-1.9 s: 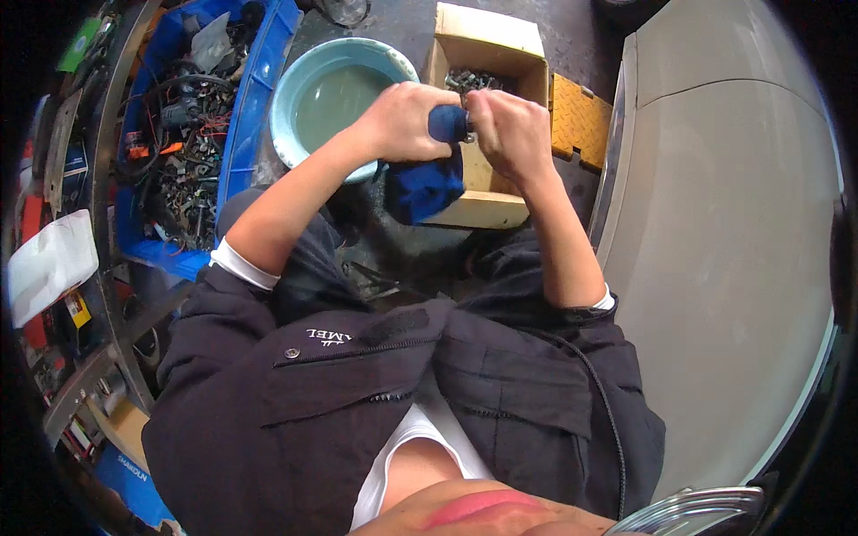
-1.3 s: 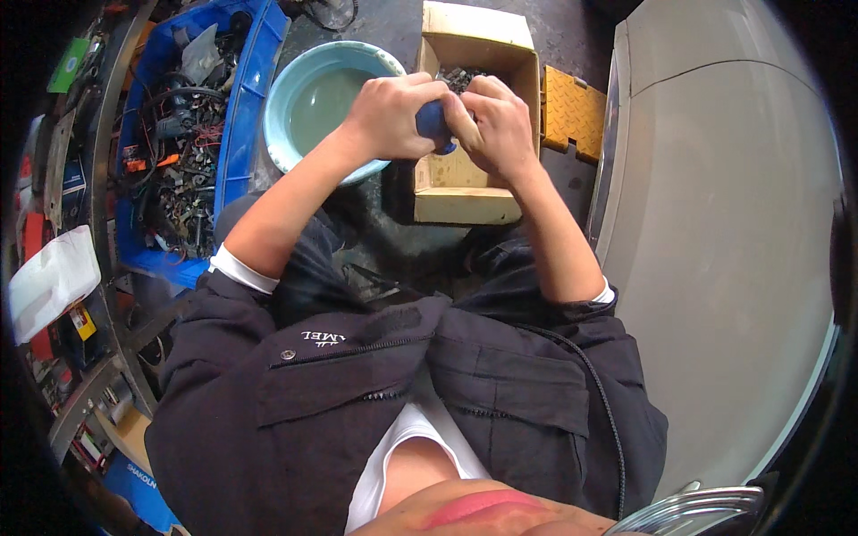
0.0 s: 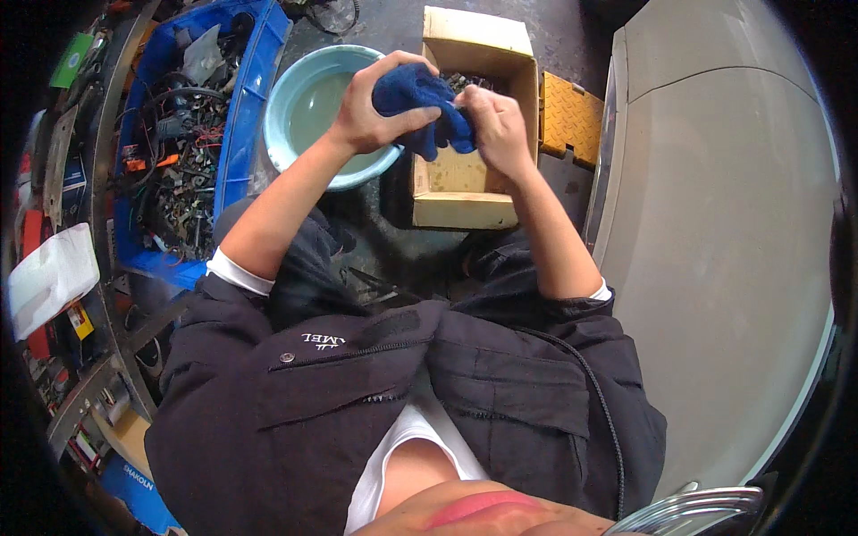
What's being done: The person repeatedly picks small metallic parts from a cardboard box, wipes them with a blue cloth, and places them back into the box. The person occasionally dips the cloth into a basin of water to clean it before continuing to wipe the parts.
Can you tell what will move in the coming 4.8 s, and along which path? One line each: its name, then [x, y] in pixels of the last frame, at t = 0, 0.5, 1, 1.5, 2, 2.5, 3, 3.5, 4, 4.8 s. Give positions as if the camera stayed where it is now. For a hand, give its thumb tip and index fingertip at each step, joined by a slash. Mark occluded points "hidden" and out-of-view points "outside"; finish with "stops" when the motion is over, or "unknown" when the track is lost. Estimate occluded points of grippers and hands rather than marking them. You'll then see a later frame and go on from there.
blue cloth: [421, 105] [404, 156] [435, 127] [433, 150] [428, 111] [420, 159] [426, 139] [393, 211] [426, 146] [426, 140]
left hand: [433, 115]/[429, 82] [421, 136]/[415, 134] [442, 139]/[440, 103] [428, 172]/[435, 146] [421, 135]/[424, 112] [423, 183]/[436, 159] [426, 146]/[427, 124] [410, 215]/[430, 185] [426, 161]/[431, 137] [422, 154]/[429, 130]
right hand: [467, 92]/[457, 114] [454, 123]/[465, 135] [461, 100]/[456, 129] [439, 117]/[453, 135] [442, 96]/[448, 133] [430, 149]/[447, 150] [434, 109]/[448, 135] [422, 169]/[437, 169] [434, 116]/[449, 143] [433, 117]/[443, 146]

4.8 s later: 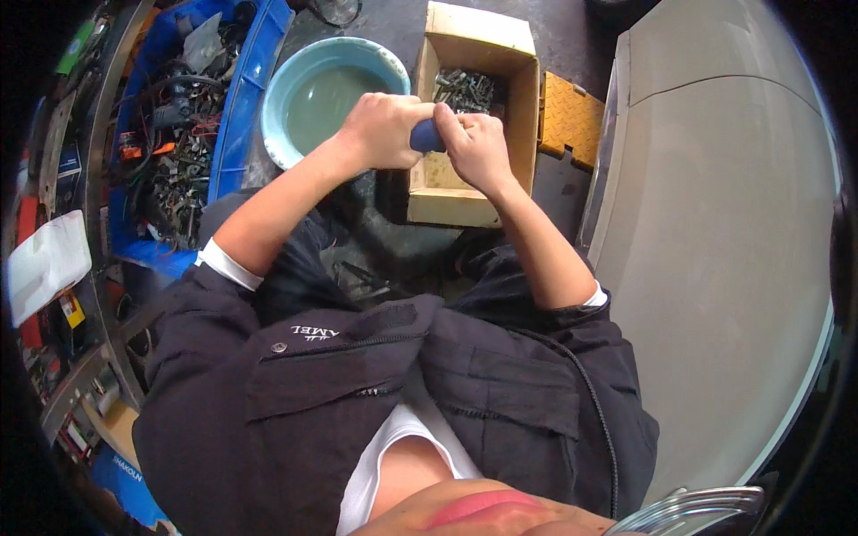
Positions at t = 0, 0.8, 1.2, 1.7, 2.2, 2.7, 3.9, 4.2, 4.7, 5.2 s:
blue cloth: [425, 135] [401, 111] [404, 88] [404, 76] [420, 77] [414, 83] [417, 80] [404, 65] [399, 68] [389, 67]
long steel bolt: hidden [462, 94] [423, 114] [416, 112] [420, 119] [412, 113] [437, 91] [441, 102] [423, 123] [423, 105]
left hand: [420, 149]/[429, 125] [407, 70]/[402, 74] [414, 72]/[404, 70] [424, 75]/[390, 67] [432, 73]/[401, 55] [418, 70]/[397, 67] [430, 89]/[421, 62] [427, 78]/[413, 52] [413, 80]/[430, 75] [412, 72]/[399, 54]
right hand: [434, 112]/[442, 142] [511, 86]/[486, 109] [417, 128]/[449, 123] [412, 129]/[433, 132] [420, 118]/[419, 140] [409, 122]/[419, 136] [434, 109]/[451, 115] [434, 112]/[449, 105] [427, 110]/[421, 155] [406, 125]/[428, 127]

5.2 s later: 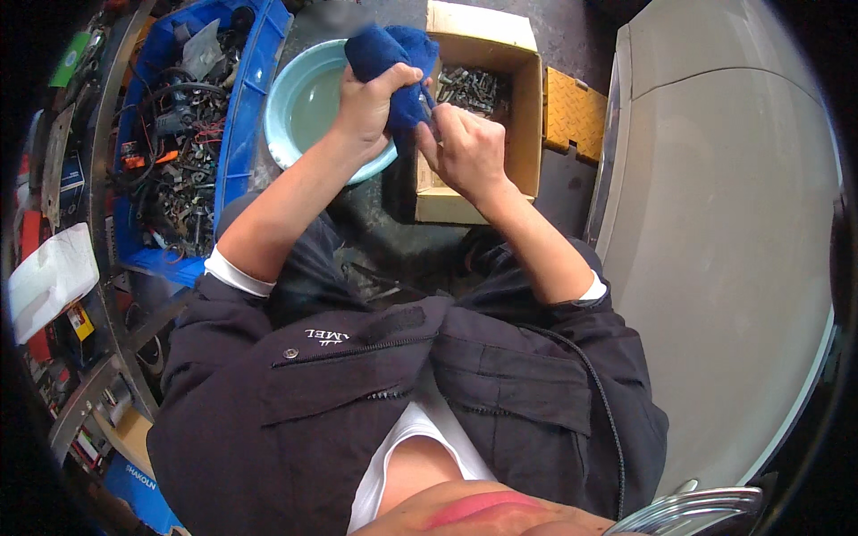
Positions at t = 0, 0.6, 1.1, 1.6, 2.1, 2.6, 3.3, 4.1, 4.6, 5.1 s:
blue cloth: [394, 67] [394, 71] [395, 82] [402, 73] [419, 90] [432, 95] [447, 121] [431, 159] [448, 135] [422, 128]
long steel bolt: [430, 105] [428, 106] [422, 92] [444, 70] [457, 101] [462, 90] [460, 112] [457, 142] [462, 132] [466, 123]
left hand: [418, 72]/[403, 54] [413, 67]/[407, 54] [395, 57]/[407, 47] [404, 61]/[406, 49] [431, 112]/[424, 61] [444, 132]/[449, 67] [444, 143]/[457, 99] [425, 184]/[464, 142] [437, 143]/[449, 107] [429, 132]/[446, 110]
right hand: [414, 125]/[436, 126] [411, 127]/[435, 116] [440, 103]/[439, 150] [433, 104]/[431, 130] [455, 111]/[469, 113] [454, 97]/[454, 92] [459, 88]/[472, 103] [461, 108]/[469, 129] [457, 89]/[467, 122] [482, 90]/[485, 117]

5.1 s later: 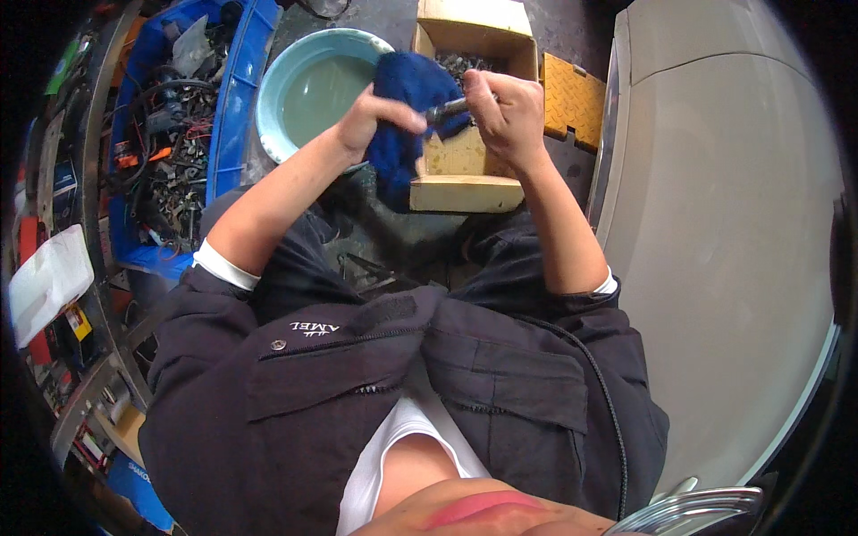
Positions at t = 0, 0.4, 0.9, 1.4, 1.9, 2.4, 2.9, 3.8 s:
blue cloth: [409, 114] [387, 79] [384, 81] [390, 83] [386, 84] [370, 76] [397, 107] [406, 93]
long steel bolt: [453, 107] [436, 78] [409, 105] [406, 108] [400, 115] [447, 67] [433, 75] [436, 60]
left hand: [415, 118]/[434, 95] [363, 37]/[410, 44] [396, 70]/[390, 62] [396, 70]/[395, 65] [389, 74]/[391, 62] [381, 54]/[386, 40] [420, 75]/[422, 67] [376, 45]/[406, 52]
right hand: [467, 73]/[474, 101] [452, 75]/[472, 91] [408, 114]/[425, 117] [407, 116]/[420, 124] [404, 112]/[409, 142] [455, 73]/[429, 94] [432, 90]/[438, 76] [372, 136]/[421, 63]

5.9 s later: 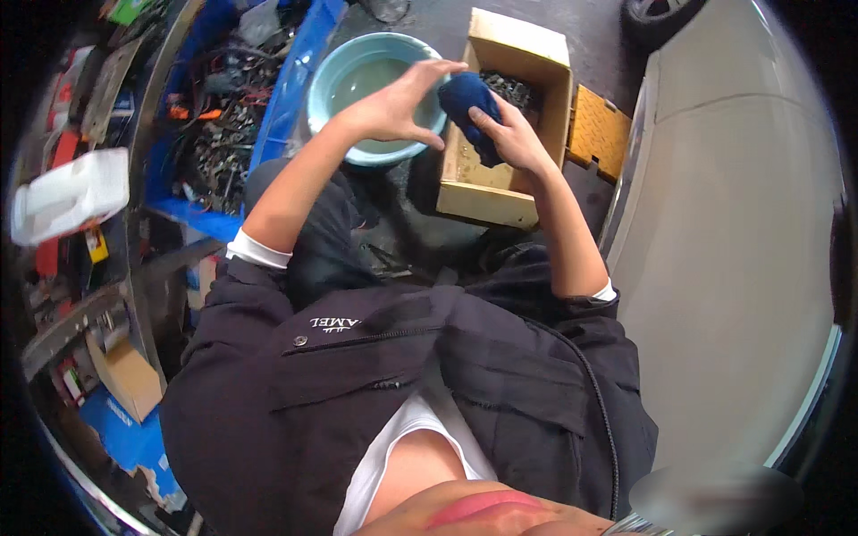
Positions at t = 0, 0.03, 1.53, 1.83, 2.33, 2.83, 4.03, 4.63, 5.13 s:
blue cloth: [471, 110] [473, 112] [496, 169] [530, 151] [572, 151] [565, 152] [486, 103] [489, 110] [495, 117]
short shiny metal socket: hidden hidden hidden hidden hidden [508, 137] hidden [485, 70] [485, 80]
left hand: [439, 119]/[443, 68] [450, 130]/[463, 74] [473, 175]/[504, 135] [458, 151]/[475, 131] [479, 150]/[477, 139] [507, 145]/[501, 134] [474, 96]/[472, 91] [475, 83]/[491, 54] [470, 92]/[489, 59]
right hand: [472, 112]/[472, 97] [476, 113]/[472, 100] [475, 181]/[500, 142] [520, 163]/[526, 141] [574, 154]/[592, 130] [565, 159]/[579, 130] [477, 110]/[499, 99] [491, 90]/[494, 79] [495, 91]/[492, 92]

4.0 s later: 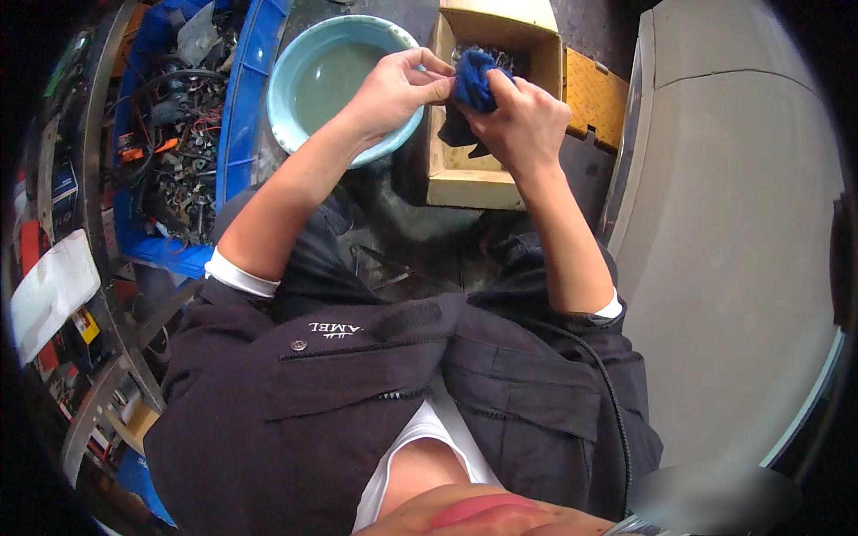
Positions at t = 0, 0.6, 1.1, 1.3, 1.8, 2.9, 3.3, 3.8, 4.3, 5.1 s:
blue cloth: [471, 91] [476, 102] [484, 109] [479, 109] [479, 110] [476, 68] [456, 114] [470, 103] [474, 111] [478, 117]
short shiny metal socket: hidden [466, 53] [468, 66] [462, 64] [464, 70] [458, 69] [456, 69] [454, 58] [456, 64] [460, 74]
left hand: [455, 85]/[452, 77] [455, 71]/[472, 33] [450, 81]/[470, 39] [441, 81]/[464, 46] [445, 80]/[468, 53] [443, 85]/[469, 51] [434, 89]/[460, 56] [440, 81]/[464, 50] [444, 89]/[475, 61] [442, 86]/[470, 60]
right hand: [461, 101]/[486, 85] [477, 80]/[478, 61] [483, 79]/[476, 78] [476, 81]/[476, 72] [468, 80]/[471, 76] [456, 79]/[479, 82] [441, 85]/[458, 86] [461, 75]/[470, 79] [457, 83]/[467, 82] [463, 82]/[462, 83]

